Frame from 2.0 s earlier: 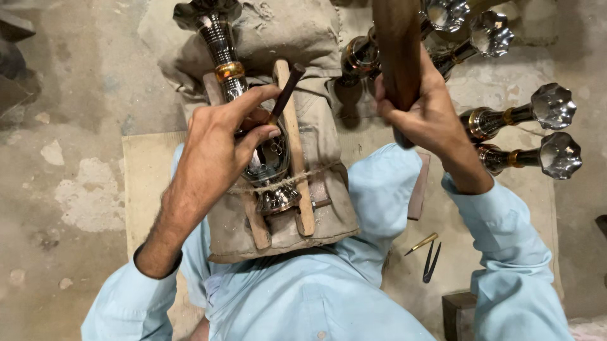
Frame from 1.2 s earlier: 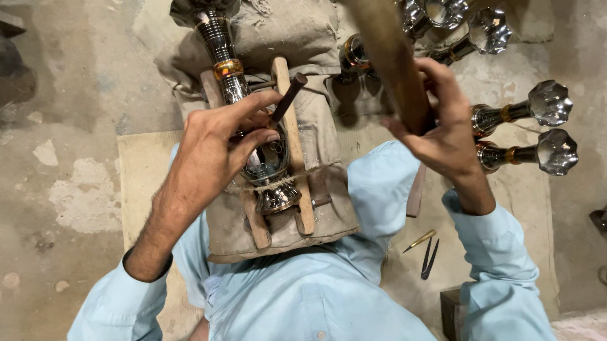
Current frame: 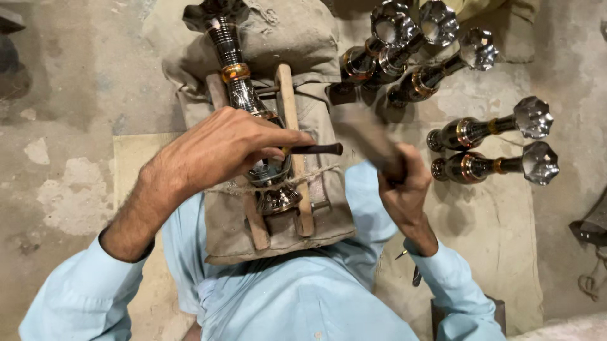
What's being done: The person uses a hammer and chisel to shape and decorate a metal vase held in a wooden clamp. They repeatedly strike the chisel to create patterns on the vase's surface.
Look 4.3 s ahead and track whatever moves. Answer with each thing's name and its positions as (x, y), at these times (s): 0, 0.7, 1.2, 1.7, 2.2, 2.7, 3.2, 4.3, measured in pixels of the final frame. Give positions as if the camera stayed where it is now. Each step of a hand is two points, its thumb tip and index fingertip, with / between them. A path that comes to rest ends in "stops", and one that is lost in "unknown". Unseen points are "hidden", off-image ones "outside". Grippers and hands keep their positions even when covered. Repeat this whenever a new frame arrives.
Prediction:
wooden mallet stick: (372, 144) (387, 67) (393, 43) (394, 26) (283, 23) (238, 31) (335, 97) (334, 76)
dark metal chisel: (311, 150) (271, 113) (275, 112) (249, 116) (235, 121) (221, 132) (269, 101) (276, 107)
left hand: (256, 149)/(305, 139) (263, 142)/(266, 104) (268, 145)/(265, 106) (264, 140)/(245, 106) (256, 147)/(231, 122) (253, 145)/(219, 126) (271, 138)/(260, 97) (270, 139)/(263, 102)
right hand: (377, 167)/(385, 152) (409, 122)/(422, 71) (418, 92)/(400, 38) (407, 57)/outside (357, 52)/outside (355, 66)/(298, 6) (382, 112)/(352, 73) (387, 100)/(369, 55)

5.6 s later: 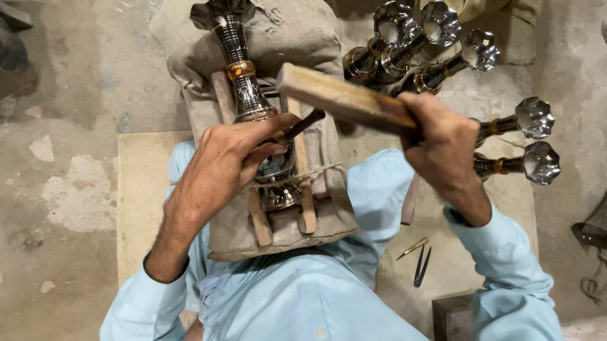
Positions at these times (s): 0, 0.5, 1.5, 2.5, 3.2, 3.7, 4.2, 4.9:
wooden mallet stick: (358, 106) (420, 38) (273, 45) (335, 44) (340, 61) (334, 62) (355, 73) (406, 182)
dark metal chisel: (302, 125) (259, 114) (245, 135) (264, 113) (265, 108) (264, 111) (277, 114) (316, 161)
left hand: (283, 150)/(295, 115) (272, 137)/(252, 100) (266, 147)/(239, 126) (271, 142)/(256, 111) (271, 139)/(256, 105) (272, 139)/(257, 107) (271, 144)/(270, 108) (270, 163)/(314, 149)
right hand: (401, 124)/(400, 97) (417, 78)/(424, 27) (373, 80)/(333, 13) (411, 82)/(383, 26) (396, 79)/(372, 32) (401, 87)/(374, 35) (398, 107)/(393, 61) (389, 167)/(402, 149)

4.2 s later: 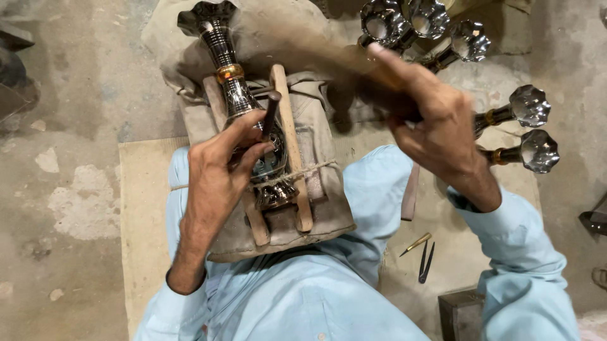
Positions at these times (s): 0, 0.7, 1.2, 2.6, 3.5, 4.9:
wooden mallet stick: (341, 71) (404, 177) (348, 133) (341, 111) (332, 65) (368, 146)
dark metal chisel: (269, 117) (311, 160) (265, 123) (254, 127) (260, 122) (291, 138)
left hand: (265, 146)/(262, 110) (266, 165)/(308, 148) (267, 150)/(258, 111) (267, 148)/(247, 119) (266, 148)/(254, 115) (279, 163)/(297, 136)
right hand: (388, 101)/(376, 56) (387, 163)/(397, 144) (382, 160)/(373, 120) (389, 121)/(360, 93) (379, 99)/(358, 46) (367, 182)/(376, 153)

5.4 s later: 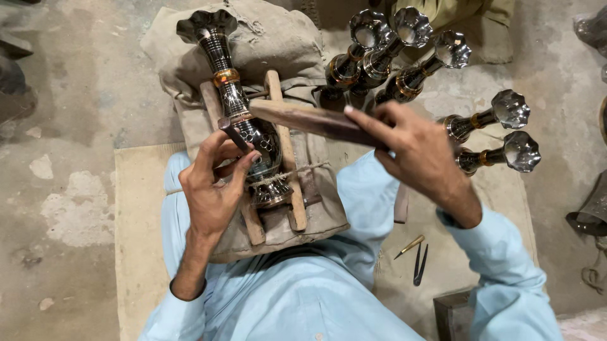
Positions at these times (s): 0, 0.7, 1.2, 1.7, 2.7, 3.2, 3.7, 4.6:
wooden mallet stick: (327, 124) (322, 98) (344, 62) (308, 103) (311, 104) (336, 92) (340, 114) (357, 110)
dark metal chisel: (236, 137) (242, 142) (251, 135) (241, 141) (245, 142) (262, 135) (256, 143) (263, 144)
left hand: (254, 154)/(232, 128) (260, 154)/(240, 127) (254, 154)/(242, 126) (258, 156)/(238, 134) (258, 156)/(238, 133) (260, 155)/(254, 124) (256, 159)/(249, 133) (266, 159)/(254, 137)
right hand: (375, 142)/(351, 107) (382, 105)/(340, 67) (375, 107)/(365, 65) (356, 104)/(332, 64) (364, 104)/(347, 80) (376, 108)/(360, 75) (393, 108)/(377, 84) (386, 109)/(377, 83)

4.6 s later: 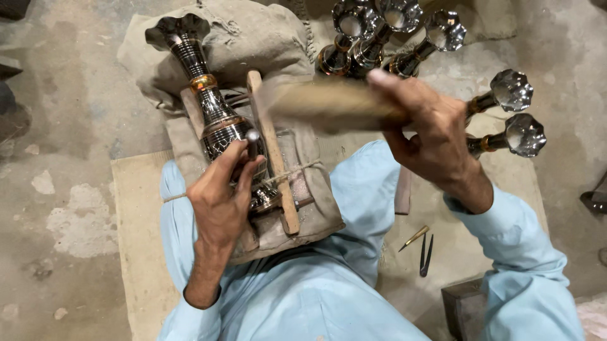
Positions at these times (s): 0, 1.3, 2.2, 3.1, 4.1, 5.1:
wooden mallet stick: (346, 106) (361, 121) (348, 142) (366, 171) (309, 77) outside
dark metal chisel: (252, 147) (272, 144) (266, 136) (281, 162) (188, 106) (192, 104)
left hand: (257, 162)/(242, 141) (247, 164)/(273, 133) (247, 160)/(263, 126) (228, 165)/(279, 147) (219, 129)/(186, 102) (224, 130)/(190, 101)
right hand: (379, 102)/(365, 77) (374, 159)/(385, 118) (382, 165)/(387, 127) (382, 173)/(394, 150) (360, 120)/(355, 63) outside

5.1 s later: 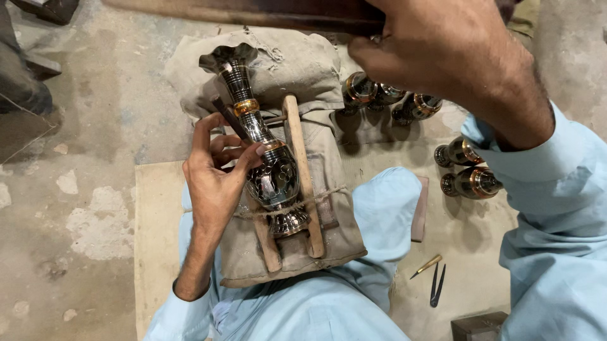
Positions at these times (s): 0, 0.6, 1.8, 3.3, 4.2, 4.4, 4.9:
wooden mallet stick: (303, 11) (341, 20) (370, 99) (364, 279) stops
dark metal chisel: (230, 119) (248, 118) (226, 113) (250, 245) (236, 242) (202, 241) (201, 246)
dark metal vase with gold band: (259, 137) (259, 137) (259, 137) (274, 139) (287, 154) (289, 157) (283, 150)
left hand: (256, 145)/(229, 117) (263, 144)/(244, 109) (242, 139)/(219, 103) (276, 252)/(254, 250) (259, 238)/(255, 229) (235, 231)/(217, 246) (229, 238)/(215, 248)
right hand: (363, 35)/outside (398, 51)/outside (392, 115)/(379, 75) (300, 153)/(294, 133) (271, 121)/(289, 104) (303, 123)/(300, 104) (262, 114)/(265, 100)

